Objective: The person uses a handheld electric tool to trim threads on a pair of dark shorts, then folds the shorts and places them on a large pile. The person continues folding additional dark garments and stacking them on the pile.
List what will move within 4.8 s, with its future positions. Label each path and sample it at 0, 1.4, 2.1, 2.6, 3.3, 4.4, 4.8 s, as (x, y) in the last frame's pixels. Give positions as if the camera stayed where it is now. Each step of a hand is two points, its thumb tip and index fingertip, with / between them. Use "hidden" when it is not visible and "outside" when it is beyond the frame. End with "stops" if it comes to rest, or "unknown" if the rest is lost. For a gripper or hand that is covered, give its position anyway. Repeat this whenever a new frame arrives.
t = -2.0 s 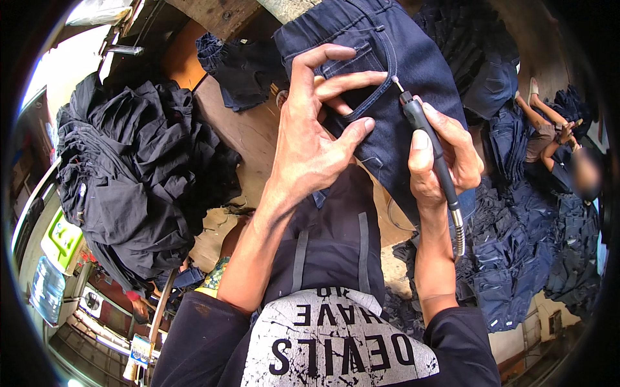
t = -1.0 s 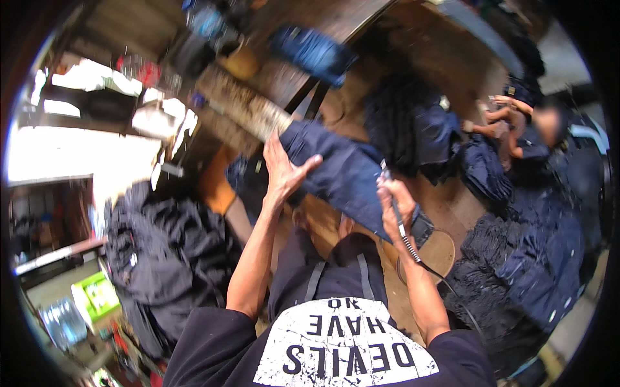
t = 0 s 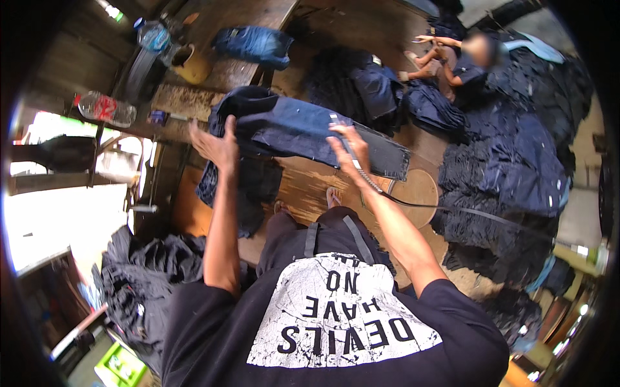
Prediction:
dark blue denim shorts: (281, 126) (301, 143) (304, 147) (306, 148) (308, 150) stops
black rotary tool handpiece: (347, 147) (377, 145) (376, 168) (381, 165) (377, 173) (379, 166) (381, 164)
left hand: (235, 119)/(194, 123) (338, 174)/(334, 175) stops
right hand: (329, 141)/(334, 129) (373, 140)/(367, 129) (369, 166)/(364, 158) (376, 163)/(368, 155) (371, 171)/(364, 164) (376, 165)/(367, 156) (375, 164)/(369, 155)

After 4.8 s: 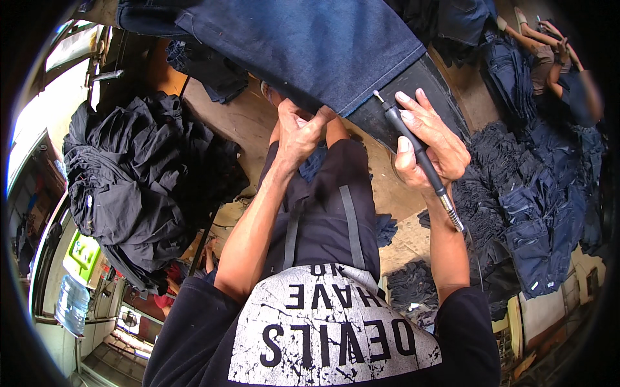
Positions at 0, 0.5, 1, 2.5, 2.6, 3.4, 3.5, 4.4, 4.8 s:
black rotary tool handpiece: (414, 145) (404, 154) (416, 149) (411, 162) (410, 163) (422, 147) (423, 146) (431, 136) (434, 129)
left hand: (330, 107)/(332, 104) (330, 108)/(331, 104) (327, 106)/(330, 104) (342, 97)/(325, 73) (342, 97)/(324, 74) (343, 96)/(325, 73) stops
right hand: (404, 134)/(404, 114) (394, 142)/(390, 123) (409, 138)/(405, 116) (406, 150)/(399, 128) (406, 151)/(399, 129) (416, 138)/(412, 115) (418, 136)/(417, 114) (431, 129)/(428, 104) (433, 124)/(435, 102)

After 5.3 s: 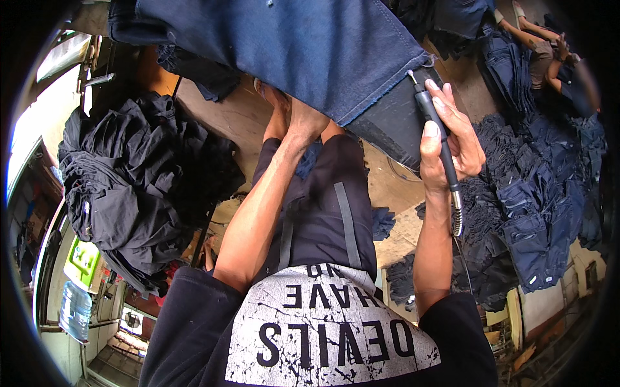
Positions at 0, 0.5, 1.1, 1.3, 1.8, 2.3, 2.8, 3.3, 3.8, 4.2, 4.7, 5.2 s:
dark blue denim shorts: (295, 45) (248, 11) (284, 22) (338, 41) (444, 192) (225, 112) (173, 73) (183, 57) stops
black rotary tool handpiece: (434, 128) (505, 159) (454, 115) (472, 175) (467, 246) (389, 221) (360, 243) (206, 258) outside outside outside (181, 153)
left hand: (335, 94)/(317, 70) (178, 59)/(143, 49) (139, 11)/outside outside (425, 191)/(417, 175) (262, 154)/(260, 144) (148, 70)/(137, 57) (207, 162)/(237, 146) (248, 188)/(275, 160) (320, 200)/(335, 177) (274, 198)/(288, 170) (258, 1)/outside
right hand: (433, 123)/(437, 101) (502, 115)/(493, 91) (442, 65)/(450, 55) (480, 139)/(487, 134) (481, 236)/(485, 236) (383, 201)/(392, 201) (340, 226)/(350, 224) (220, 236)/(244, 183) outside unknown

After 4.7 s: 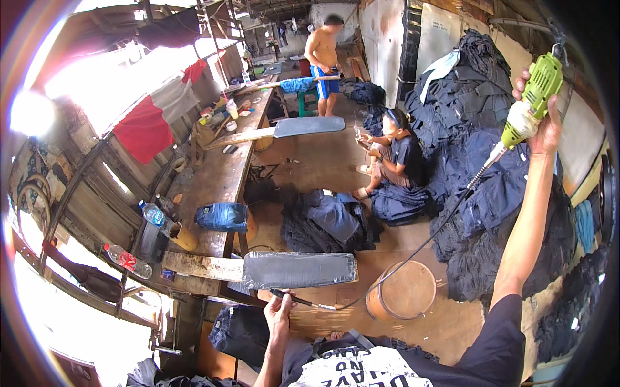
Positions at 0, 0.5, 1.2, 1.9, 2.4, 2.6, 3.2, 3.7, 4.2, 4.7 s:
black rotary tool handpiece: (288, 296) (262, 267) (260, 274) (281, 277) (301, 274) (308, 273) stops
green rotary tool motor: (534, 97) (539, 164) (539, 164) (539, 164) (539, 164) (539, 164) hidden hidden hidden hidden
thick stack of navy shorts: (489, 174) (489, 174) (489, 174) (489, 174) (489, 174) (489, 174) (489, 174) (489, 174) (498, 182) (495, 189)
left hand: (288, 295)/(289, 290) (265, 267)/(266, 264) (269, 276)/(263, 275) (263, 266)/(242, 278) (262, 264)/(245, 271) (277, 283)/(264, 286) (430, 266)/(428, 261) (439, 297)/(435, 297) (426, 283)/(417, 287) (476, 205)/(471, 200)
right hand: (554, 98)/(528, 67) (558, 147)/(564, 140) outside (407, 384)/(408, 383) (431, 358)/(432, 357) (454, 330)/(456, 328) (465, 360)/(464, 359) (529, 187)/(540, 179) (526, 171)/(531, 169) (529, 180)/(533, 183)

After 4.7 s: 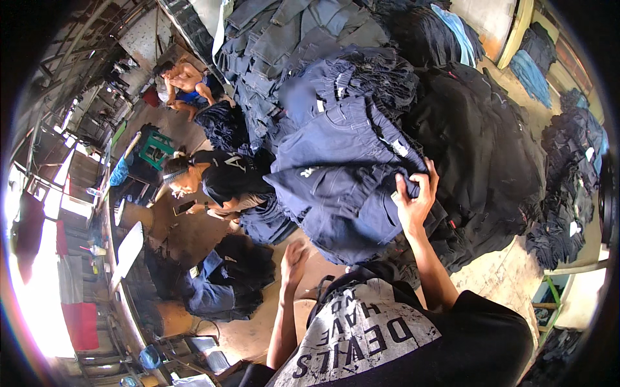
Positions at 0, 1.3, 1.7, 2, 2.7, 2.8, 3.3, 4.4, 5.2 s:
thick stack of navy shorts: (344, 193) (356, 191) (327, 180) (339, 186) (309, 192) (284, 217) (320, 329) (307, 329) (307, 329)
left hand: (310, 253)/(303, 244) (401, 174)/(369, 138) (372, 165)/(349, 147) (378, 171)/(354, 148) (276, 215)/(239, 206) (259, 257)/(217, 252) (334, 364)/(319, 365) (374, 343)/(372, 342) (328, 293)/(324, 287)
right hand: (397, 177)/(411, 178) (404, 181)/(424, 162) (384, 211)/(400, 181) (384, 201)/(419, 178) (327, 219)/(317, 180) (306, 245)/(276, 215) (290, 343)/(274, 349) (366, 281)/(359, 275) (390, 174)/(417, 157)

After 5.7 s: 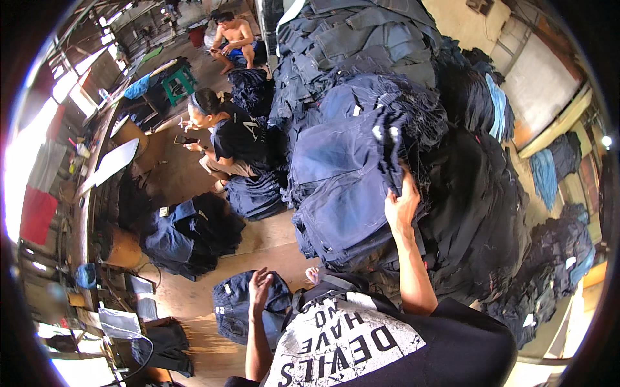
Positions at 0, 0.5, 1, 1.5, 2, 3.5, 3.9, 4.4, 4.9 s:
small stack of navy shorts: (354, 179) (244, 266) (289, 345) (246, 324) (254, 311) (244, 305) stops
stack of navy shorts with Dior print: hidden (355, 165) (355, 165) (355, 165) (355, 165) (340, 199) (343, 184) (347, 187) (271, 217)
left hand: (271, 275)/(266, 267) (217, 299)/(190, 288) (274, 358)/(274, 353) (237, 363)/(233, 357) (256, 349)/(248, 352) (288, 273)/(285, 262) (269, 278)/(266, 268) (336, 253)/(296, 208) (220, 290)/(191, 279)
right hand: (387, 190)/(396, 168) (250, 268)/(234, 244) (262, 340)/(250, 354) (226, 316)/(212, 310) (221, 288)/(208, 274) (386, 194)/(397, 169) (393, 201)/(419, 194) (350, 152)/(349, 118) (212, 261)/(172, 258)

